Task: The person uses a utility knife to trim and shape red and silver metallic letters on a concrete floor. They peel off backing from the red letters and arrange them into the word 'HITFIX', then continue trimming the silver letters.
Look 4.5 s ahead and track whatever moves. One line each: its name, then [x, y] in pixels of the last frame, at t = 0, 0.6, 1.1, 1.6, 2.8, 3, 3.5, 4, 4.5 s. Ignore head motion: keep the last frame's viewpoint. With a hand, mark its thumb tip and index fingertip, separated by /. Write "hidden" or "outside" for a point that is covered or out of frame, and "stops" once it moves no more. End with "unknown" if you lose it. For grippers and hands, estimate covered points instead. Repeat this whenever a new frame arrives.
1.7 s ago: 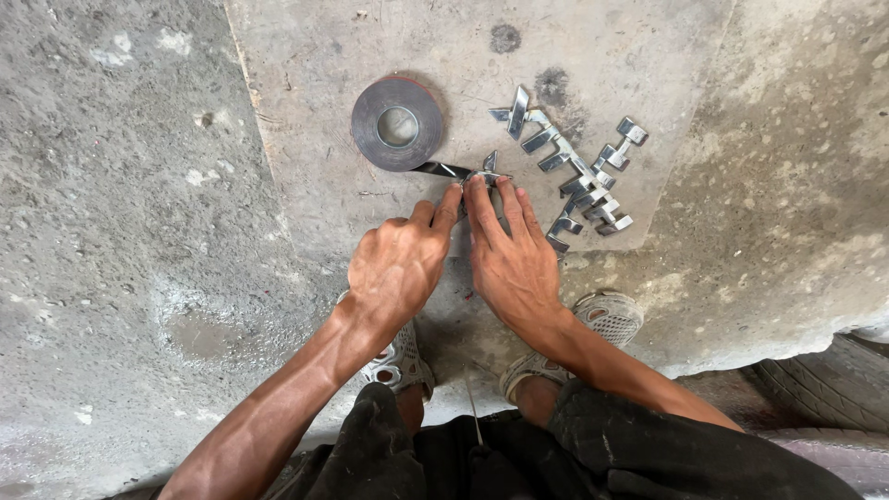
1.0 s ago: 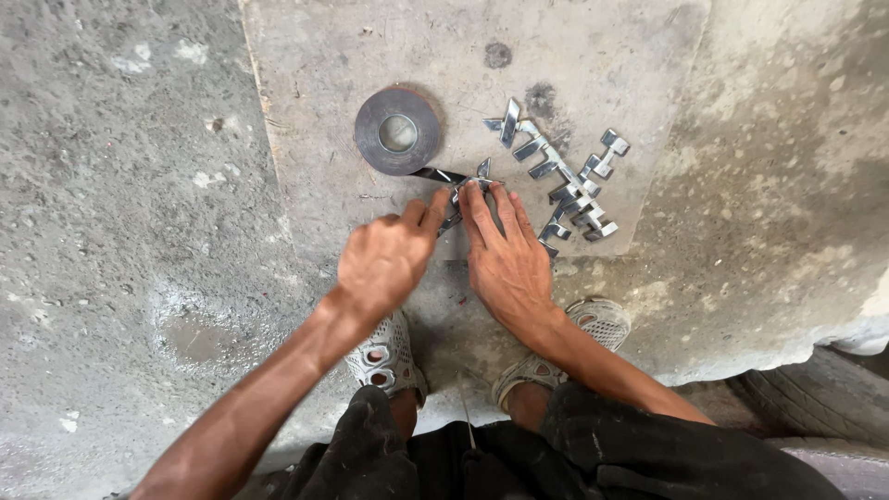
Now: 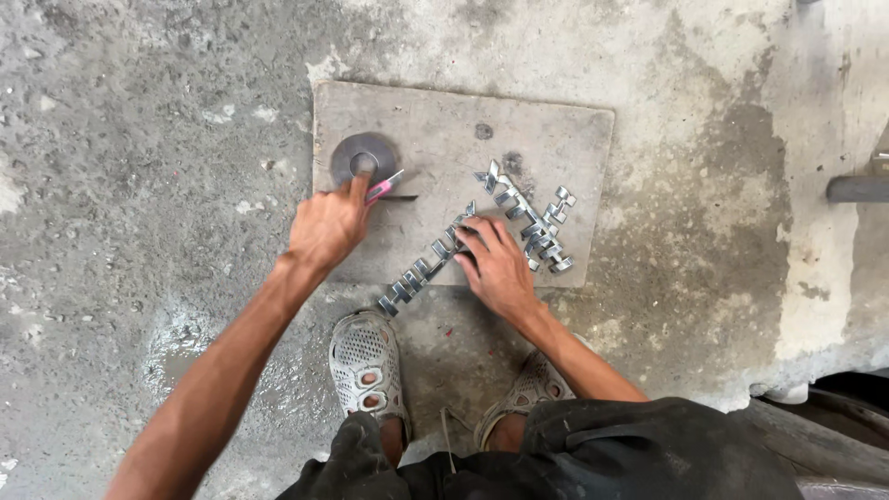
pink utility knife: [381, 187] [424, 267] [454, 287] [392, 244] [432, 266] [434, 266] [435, 261] hidden hidden
chrome HILUX emblem with red tape backing: [429, 264] [441, 261] [443, 257] [446, 186] stops
left hand: [376, 185]/[374, 151] [433, 284]/[418, 264] [427, 287]/[434, 278] [412, 248]/[390, 222] [432, 273]/[424, 274] [433, 270]/[425, 268] [433, 270]/[428, 267] [427, 284]/[427, 262] [427, 292]/[426, 263]
right hand: [451, 253]/[452, 225] [453, 253]/[456, 242] [494, 218]/[501, 210] [488, 245]/[485, 229] [452, 250]/[464, 243] stops

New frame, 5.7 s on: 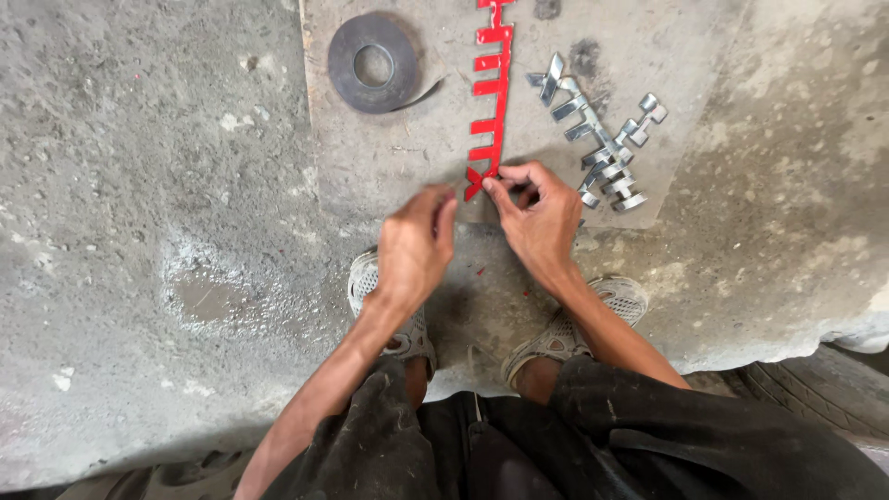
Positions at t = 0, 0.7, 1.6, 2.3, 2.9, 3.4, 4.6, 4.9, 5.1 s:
pink utility knife: hidden [442, 178] [411, 186] [408, 197] [437, 242] [434, 263] [440, 286] stops
chrome HILUX emblem with red tape backing: [495, 89] [507, 96] [479, 40] [450, 49] [383, 173] [363, 199] [342, 213] stops
left hand: [451, 201]/[448, 188] [477, 186]/[471, 170] [469, 191]/[467, 176] [470, 198]/[463, 185] [505, 240]/[479, 225] [506, 253]/[485, 243] [514, 276]/[495, 271] [516, 272]/[499, 267] [515, 272]/[489, 269]
right hand: [487, 178]/[503, 172] [486, 191]/[493, 181] [504, 256]/[514, 255] [567, 238]/[581, 194] [552, 242]/[584, 217] [553, 253]/[591, 230] [555, 271]/[613, 241] [558, 266]/[626, 224] [558, 262]/[629, 218]

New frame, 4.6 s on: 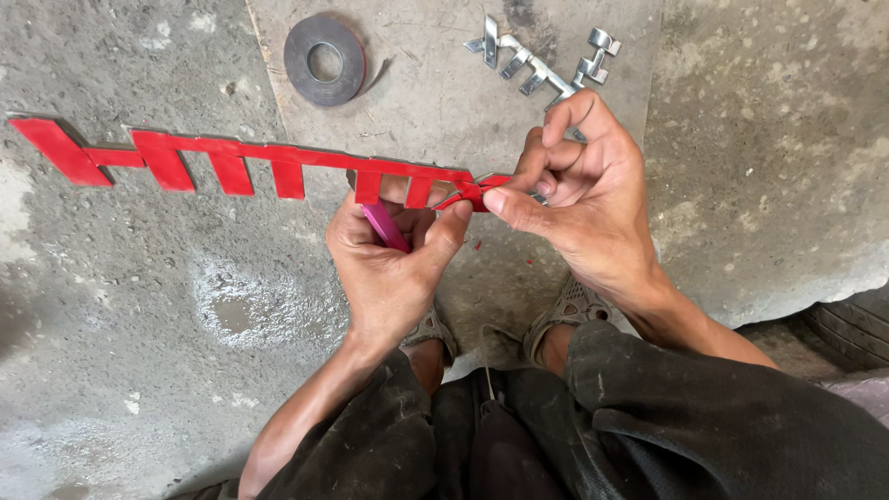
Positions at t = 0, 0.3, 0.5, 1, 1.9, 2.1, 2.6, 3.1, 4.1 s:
pink utility knife: [385, 226] [383, 225] [383, 224] [384, 224] [391, 228] [384, 222] [391, 218] [392, 208] [414, 196]
chrome HILUX emblem with red tape backing: [271, 164] [271, 172] [275, 170] [277, 183] [283, 193] [279, 150] [298, 140] [321, 108] [418, 48]
left hand: [458, 207]/[435, 203] [458, 202]/[437, 198] [458, 203]/[429, 202] [458, 203]/[444, 200] [464, 209]/[448, 211] [457, 203]/[435, 210] [464, 210]/[438, 207] [468, 205]/[443, 205] [482, 209]/[460, 205]
right hand: [497, 195]/[545, 150] [498, 188]/[553, 130] [498, 185]/[556, 123] [498, 187]/[558, 126] [492, 189]/[538, 138] [492, 199]/[521, 156] [498, 201]/[493, 172] [519, 189]/[497, 175] [500, 191]/[498, 190]

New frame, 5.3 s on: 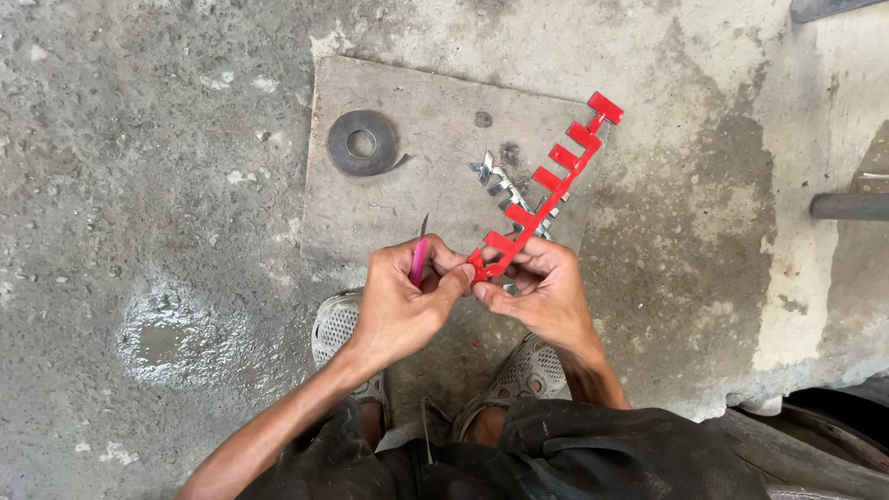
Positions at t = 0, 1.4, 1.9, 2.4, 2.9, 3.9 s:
pink utility knife: [420, 260] [382, 228] [373, 216] [393, 208] [386, 280] [469, 145]
chrome HILUX emblem with red tape backing: [551, 190] [514, 254] [435, 272] [427, 267] [426, 262] [439, 201]
left hand: [466, 269]/[463, 280] [429, 231]/[431, 219] [412, 210]/[414, 196] [417, 214]/[396, 184] [414, 284]/[394, 278] [454, 147]/[454, 135]
right hand: [479, 292]/[483, 255] [493, 266]/[496, 246] [435, 272]/[412, 250] [430, 238]/[429, 215] [428, 234]/[450, 192] [412, 221]/[409, 207]

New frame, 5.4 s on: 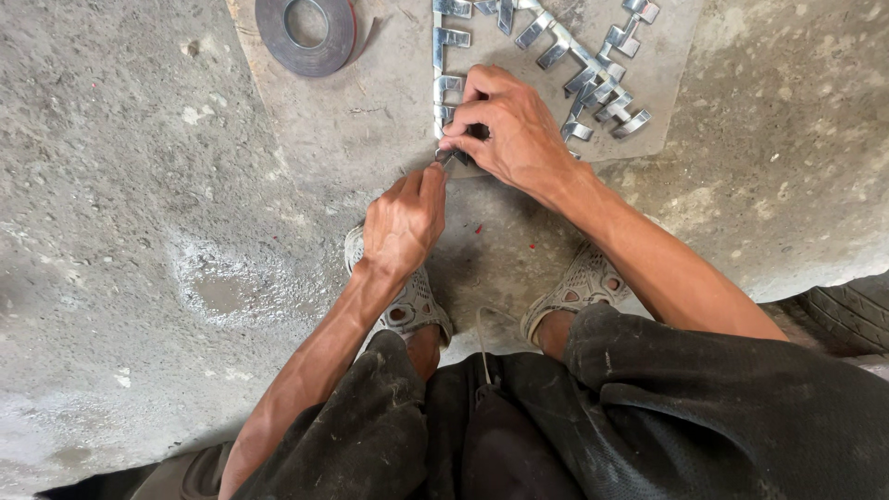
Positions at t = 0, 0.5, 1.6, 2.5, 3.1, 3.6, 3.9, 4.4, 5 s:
pink utility knife: [439, 161] [440, 159] [423, 170] [375, 126] [587, 8] [666, 34] [593, 43] [450, 30] outside
left hand: [443, 174]/[436, 174] [440, 176]/[437, 163] [415, 187]/[417, 176] [398, 105]/[398, 95] outside outside/[783, 32] unknown
right hand: [441, 151]/[447, 134] [443, 152]/[446, 136] [444, 150]/[451, 135] [448, 184]/[452, 140] outside outside outside/[847, 4] outside unknown

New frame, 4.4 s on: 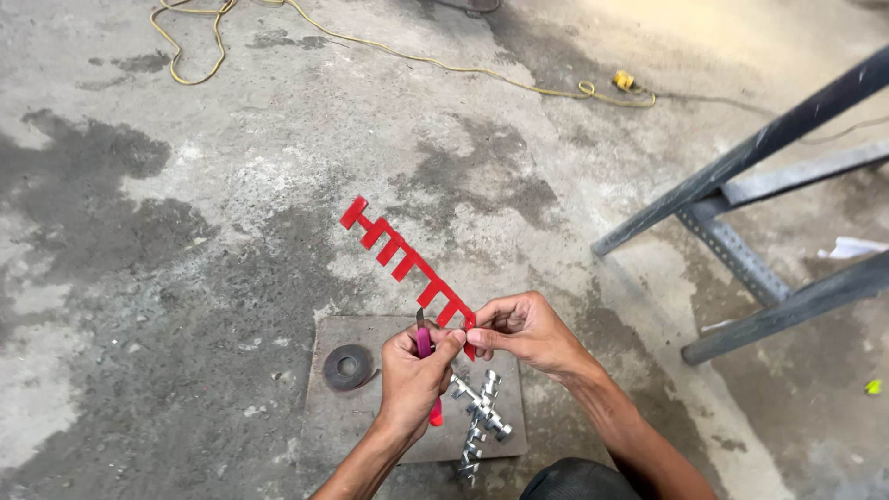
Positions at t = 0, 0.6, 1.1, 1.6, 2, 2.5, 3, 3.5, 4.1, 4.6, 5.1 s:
grey roll of double-sided tape: [349, 368] [349, 368] [349, 368] [342, 382] [337, 457] [347, 424] stops
pink utility knife: [424, 343] [373, 332] [353, 377] [336, 414] [324, 490] [342, 455] [316, 380] [269, 379] [277, 436] [310, 454] [332, 404]
chrome HILUX emblem with red tape backing: [413, 267] [435, 250] [422, 298] [390, 340] [362, 347] [351, 338] [342, 350] [355, 344] [360, 335] [359, 345] [359, 345]
left hand: [456, 333]/[449, 350] [412, 323]/[412, 321] [325, 341]/[325, 342] [359, 399]/[346, 385] [355, 472]/[340, 459] [367, 442]/[351, 424] [339, 355]/[335, 364] [275, 358]/[299, 372] [297, 400]/[306, 419] [326, 438]/[322, 439] [333, 407]/[333, 389]
right hand: [474, 334]/[466, 325] [423, 298]/[421, 298] [395, 294]/[396, 299] [382, 325]/[379, 324] [356, 328]/[357, 329] [344, 324]/[346, 330] [348, 346]/[348, 344] [349, 333]/[349, 332] [351, 318]/[351, 320] outside outside

